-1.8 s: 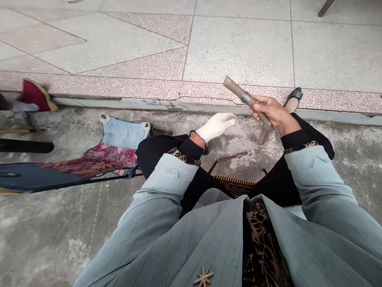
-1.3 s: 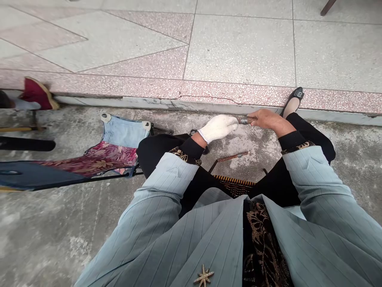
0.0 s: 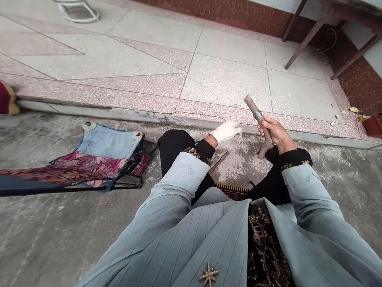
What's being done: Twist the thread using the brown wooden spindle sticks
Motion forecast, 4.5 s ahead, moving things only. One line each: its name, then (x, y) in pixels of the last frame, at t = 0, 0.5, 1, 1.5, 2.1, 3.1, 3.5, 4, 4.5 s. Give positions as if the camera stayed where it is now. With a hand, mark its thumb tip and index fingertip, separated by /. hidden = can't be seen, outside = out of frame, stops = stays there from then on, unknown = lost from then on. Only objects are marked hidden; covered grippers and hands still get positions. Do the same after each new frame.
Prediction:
bent wooden stick wound with thread: (261, 120) (254, 133) (260, 116) (260, 115) (263, 118) (261, 130) (270, 108) (259, 119) (257, 127)
thin reddish-brown wooden spindle: (218, 162) (218, 158) (222, 150) (222, 151) (230, 144) (240, 150) stops
left hand: (241, 129)/(240, 135) (242, 128)/(240, 131) (245, 123)/(242, 129) (243, 124)/(239, 126) (253, 118)/(251, 123) (253, 122)/(252, 127) (252, 124)/(251, 130) (250, 130)/(246, 135) (248, 122)/(246, 127)
right hand: (262, 123)/(257, 117) (255, 136)/(250, 133) (263, 116)/(254, 113) (259, 118)/(256, 112) (263, 120)/(256, 121) (264, 133)/(257, 133) (269, 106)/(267, 111) (258, 122)/(257, 121) (258, 130)/(251, 130)

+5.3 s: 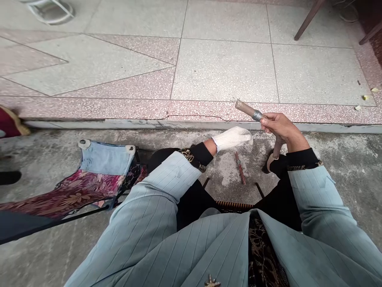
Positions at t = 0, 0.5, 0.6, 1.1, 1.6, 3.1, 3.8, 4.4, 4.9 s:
bent wooden stick wound with thread: (261, 119) (258, 136) (258, 145) (264, 123) (262, 120) (257, 133) (263, 122) (257, 137) (265, 125)
thin reddish-brown wooden spindle: (239, 167) (242, 167) (243, 166) (242, 166) (243, 166) (247, 161) (248, 158) stops
left hand: (254, 138)/(251, 145) (251, 143)/(246, 148) (250, 144)/(245, 148) (254, 133)/(250, 143) (252, 141)/(249, 148) (247, 141)/(242, 146) (250, 133)/(247, 141) (245, 142)/(240, 146) (249, 134)/(247, 139)
right hand: (258, 121)/(261, 123) (259, 139)/(259, 140) (259, 149)/(259, 149) (265, 126)/(266, 130) (259, 124)/(261, 125) (258, 137)/(258, 136) (262, 126)/(259, 126) (258, 142)/(258, 141) (263, 129)/(258, 130)

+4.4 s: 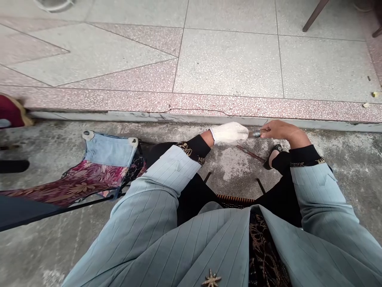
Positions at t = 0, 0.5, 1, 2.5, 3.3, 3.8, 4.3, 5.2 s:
bent wooden stick wound with thread: (260, 133) (269, 121) (261, 122) (259, 143) (264, 116) (258, 147) (267, 115) (267, 116)
thin reddish-brown wooden spindle: (251, 154) (252, 152) (252, 149) (250, 145) (251, 138) (250, 140) (246, 140) (240, 140)
left hand: (248, 138)/(243, 142) (252, 129)/(249, 134) (251, 137)/(245, 141) (252, 140)/(248, 144) (253, 140)/(249, 147) (250, 143)/(246, 146) (253, 139)/(248, 145) (253, 134)/(249, 141)
right hand: (261, 138)/(261, 137) (267, 124)/(261, 125) (261, 126)/(261, 126) (262, 148)/(259, 147) (261, 119)/(261, 120) (262, 150)/(257, 149) (264, 119)/(266, 121) (266, 119)/(268, 123)

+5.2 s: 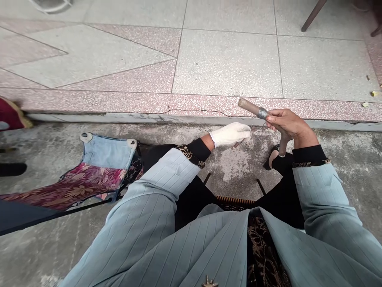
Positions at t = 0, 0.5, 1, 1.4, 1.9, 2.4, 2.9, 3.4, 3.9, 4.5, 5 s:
bent wooden stick wound with thread: (267, 116) (257, 146) (258, 116) (253, 133) (260, 112) (255, 127) (261, 132) (259, 115) (255, 141) (261, 113) (255, 139)
thin reddish-brown wooden spindle: (240, 141) (241, 140) (238, 140) (233, 142) (232, 143) (232, 144) (231, 145) (230, 148) (229, 148) (227, 151) (225, 150)
left hand: (252, 134)/(248, 142) (248, 138)/(246, 141) (242, 136)/(237, 141) (240, 135)/(236, 139) (244, 129)/(241, 135) (243, 138)/(238, 142) (245, 134)/(243, 137) (244, 135)/(240, 140) (244, 132)/(242, 136) (245, 140)/(241, 144) (241, 132)/(238, 135)
right hand: (265, 119)/(267, 123) (261, 150)/(257, 149) (255, 120)/(256, 121) (253, 139)/(253, 138) (259, 119)/(261, 122) (256, 132)/(257, 131) (264, 139)/(255, 137) (256, 119)/(258, 121) (260, 146)/(252, 142) (257, 118)/(259, 119) (258, 147)/(250, 143)

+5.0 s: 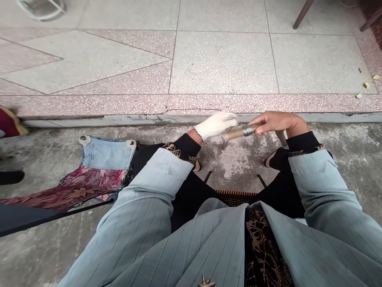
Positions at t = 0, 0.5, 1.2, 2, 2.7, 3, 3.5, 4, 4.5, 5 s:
bent wooden stick wound with thread: (252, 129) (252, 120) (252, 115) (255, 110) (250, 132) (255, 126) (252, 118) (252, 141) (255, 115) (252, 146)
thin reddish-brown wooden spindle: (224, 143) (225, 144) (226, 145) (220, 149) (214, 154) (210, 158) (211, 155) (212, 152) (214, 159) (216, 158)
left hand: (239, 124)/(236, 128) (241, 133)/(236, 137) (239, 129)/(235, 135) (240, 125)/(237, 133) (238, 133)/(234, 138) (237, 128)/(234, 133) (240, 138)/(236, 143) (238, 133)/(235, 138) (244, 134)/(241, 140) (242, 143)/(238, 147)
right hand: (256, 136)/(248, 135) (253, 125)/(253, 124) (251, 121)/(247, 119) (254, 116)/(251, 117) (254, 137)/(251, 137) (257, 134)/(245, 130) (252, 123)/(251, 121) (258, 145)/(248, 142) (253, 120)/(253, 120) (256, 149)/(256, 149)

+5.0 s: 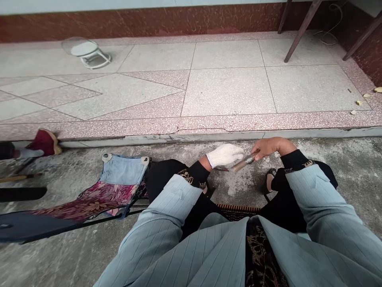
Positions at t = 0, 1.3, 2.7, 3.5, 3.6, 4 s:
bent wooden stick wound with thread: (252, 158) (255, 129) (253, 130) (252, 134) (252, 137) (258, 149)
left hand: (243, 156)/(240, 159) (244, 147)/(242, 153) (244, 150)/(241, 155) (245, 159)/(243, 163) (245, 159)/(242, 163) (240, 153)/(240, 152)
right hand: (256, 161)/(256, 161) (255, 133)/(253, 134) (251, 135)/(251, 134) (252, 138)/(251, 136) (253, 142)/(252, 140) (263, 156)/(251, 151)

